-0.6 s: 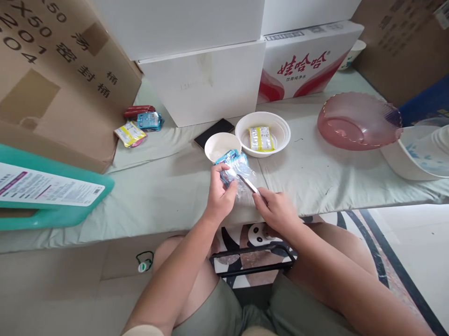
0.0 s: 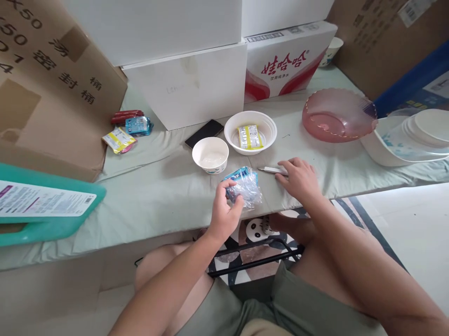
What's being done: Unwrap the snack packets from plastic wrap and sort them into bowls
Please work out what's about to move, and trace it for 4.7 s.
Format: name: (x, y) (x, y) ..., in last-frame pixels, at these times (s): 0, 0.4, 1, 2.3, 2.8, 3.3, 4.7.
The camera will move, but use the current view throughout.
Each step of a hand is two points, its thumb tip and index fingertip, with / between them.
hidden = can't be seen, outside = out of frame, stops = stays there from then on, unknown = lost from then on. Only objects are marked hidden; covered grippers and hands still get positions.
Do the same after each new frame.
clear plastic wrap: (248, 190) (247, 184) (227, 180) (233, 187) (243, 201) (225, 202) (249, 191)
left hand: (240, 195)/(232, 185) (252, 194)/(242, 178) (217, 173)/(219, 177) (217, 186)/(221, 190) (229, 208)/(227, 201) (220, 177)/(218, 187) (234, 183)/(221, 182)
right hand: (278, 173)/(277, 168) (261, 185)/(252, 178) (260, 183)/(253, 183) (263, 179)/(254, 168) (267, 200)/(261, 207) (241, 196)/(234, 179) unknown

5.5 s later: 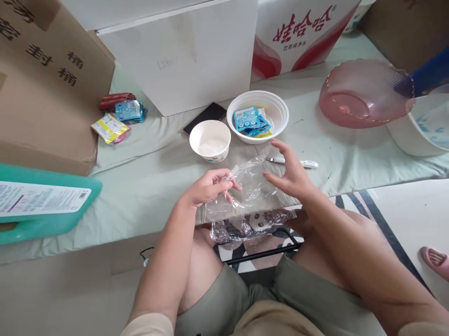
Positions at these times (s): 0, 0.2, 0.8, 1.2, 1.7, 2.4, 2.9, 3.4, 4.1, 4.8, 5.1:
clear plastic wrap: (251, 196) (253, 195) (248, 189) (243, 193) (247, 179) (253, 175) (246, 176) (239, 184) (231, 209) (244, 187) (250, 187)
left hand: (236, 184)/(234, 185) (230, 185)/(226, 183) (199, 158)/(201, 167) (166, 150)/(194, 159) (210, 164)/(209, 163) (208, 166)/(202, 168) (198, 167)/(200, 162) (204, 175)/(201, 158) (207, 196)/(216, 180) (249, 183)/(245, 171) (243, 176)/(243, 170)
right hand: (265, 173)/(266, 149) (271, 164)/(272, 164) (288, 149)/(291, 149) (274, 162)/(278, 162) (287, 159)/(289, 159) (299, 145)/(306, 150) (294, 159)/(297, 161) (279, 171)/(281, 175) (240, 201)/(238, 198) (258, 173)/(257, 173) (264, 166)/(258, 165)

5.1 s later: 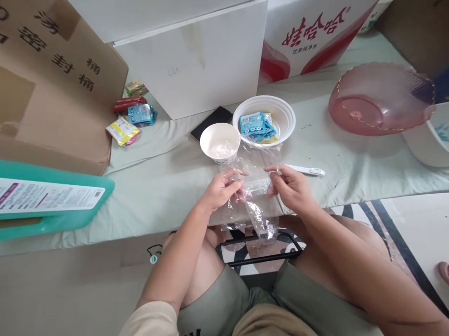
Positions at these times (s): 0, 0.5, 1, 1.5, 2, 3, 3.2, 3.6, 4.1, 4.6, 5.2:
clear plastic wrap: (254, 194) (252, 198) (254, 179) (258, 183) (254, 186) (238, 184) (223, 144) (208, 150) stops
stack of blue snack packets: (141, 115) (141, 115) (141, 115) (141, 115) (141, 115) (141, 115) (141, 115) (141, 115) (141, 115) (138, 121) (167, 149)
clear plastic wrap: (141, 115) (141, 115) (141, 115) (141, 115) (141, 115) (141, 115) (141, 115) (141, 115) (141, 115) (138, 121) (171, 153)
left hand: (247, 183)/(247, 176) (227, 175)/(231, 185) (236, 187)/(236, 165) (234, 176)/(236, 171) (235, 178)/(233, 169) (233, 185)/(235, 174) (178, 161)/(183, 163) (162, 157)/(168, 167) (137, 153)/(142, 161) (129, 155)/(135, 162) (135, 157)/(145, 149)
right hand: (268, 174)/(262, 172) (277, 171)/(273, 176) (266, 175)/(271, 179) (272, 177)/(267, 171) (274, 183)/(273, 186) (246, 186)/(255, 186) (228, 148)/(228, 146) (208, 146)/(203, 142) (177, 146)/(178, 149) (146, 132)/(137, 117) (149, 141)/(162, 146)

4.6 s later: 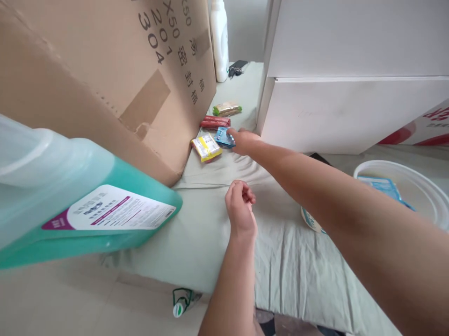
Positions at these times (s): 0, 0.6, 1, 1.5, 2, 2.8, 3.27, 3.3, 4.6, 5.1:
white utility knife: (444, 270) (444, 270) (444, 270) outside (446, 260) (401, 280) (402, 286) (402, 285) outside outside
stack of blue snack packets: (225, 137) (312, 198) (334, 230) (402, 283) (369, 248) (375, 249) hidden hidden (373, 273) (376, 271)
clear plastic wrap: (225, 137) (314, 204) (336, 232) (411, 291) (374, 254) (381, 251) hidden hidden (370, 270) (372, 268)
left hand: (244, 182)/(246, 192) (324, 215)/(298, 194) (377, 256)/(342, 227) (427, 297)/(403, 263) (379, 252)/(373, 236) (380, 266)/(388, 245) unknown
right hand: (234, 152)/(229, 135) (330, 193)/(326, 198) outside outside outside (412, 275)/(416, 302) (410, 291)/(409, 316) (413, 293)/(411, 318) (446, 285)/(420, 261) outside/(423, 266)

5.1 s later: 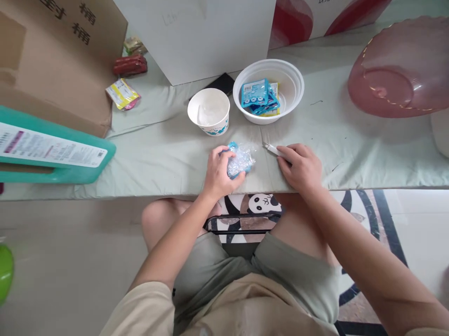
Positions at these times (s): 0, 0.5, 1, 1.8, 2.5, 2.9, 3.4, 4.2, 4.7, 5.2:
stack of blue snack packets: (239, 161) (237, 164) (239, 167) (237, 168) (239, 167) (238, 167) (238, 167) (238, 167) (227, 172) (237, 170)
clear plastic wrap: (241, 161) (242, 164) (228, 164) (237, 165) (238, 167) (234, 167) (234, 182) (217, 168) (221, 169) (216, 171)
left hand: (241, 175)/(236, 160) (230, 159)/(230, 162) (206, 155)/(211, 162) (199, 157)/(203, 160) (203, 167)/(204, 167) (198, 164)/(197, 165) (194, 165)/(192, 168) (202, 143)/(204, 150) (204, 165)/(204, 171) (200, 165)/(200, 170)
right hand: (281, 158)/(276, 151) (281, 160)/(275, 155) (285, 156)/(281, 154) (271, 165)/(272, 165) (276, 173)/(275, 168) (268, 175)/(274, 154) (280, 196)/(274, 202) (256, 171)/(255, 165) (237, 176)/(229, 154) (245, 174)/(246, 164)

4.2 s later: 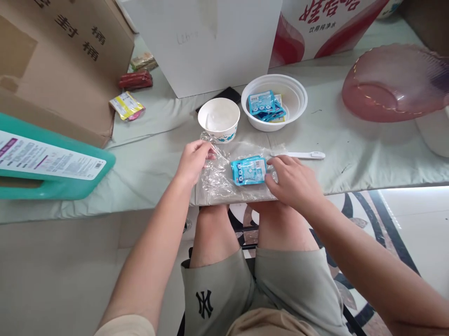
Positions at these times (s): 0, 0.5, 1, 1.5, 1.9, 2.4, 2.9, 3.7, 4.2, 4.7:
stack of blue snack packets: (249, 171) (238, 177) (250, 174) (237, 178) (249, 186) (298, 69) (282, 91) stops
clear plastic wrap: (228, 173) (232, 174) (227, 176) (224, 172) (229, 173) (240, 177) (236, 175) (251, 178) (245, 178) (247, 178)
left hand: (213, 147)/(214, 154) (214, 171)/(213, 177) (211, 171)/(210, 176) (209, 168)/(209, 173) (208, 169)/(207, 173) (206, 168)/(206, 171) (209, 166)/(206, 168) (236, 170)/(240, 165) (223, 164)/(225, 148) (203, 162)/(204, 149)
right hand: (270, 173)/(267, 169) (249, 180)/(239, 158) (258, 178)/(259, 167) (250, 180)/(243, 172) (258, 191)/(252, 182) (295, 93)/(306, 55) (271, 202)/(266, 180) (274, 191)/(271, 190) (276, 190)/(270, 186) (289, 157)/(293, 159)

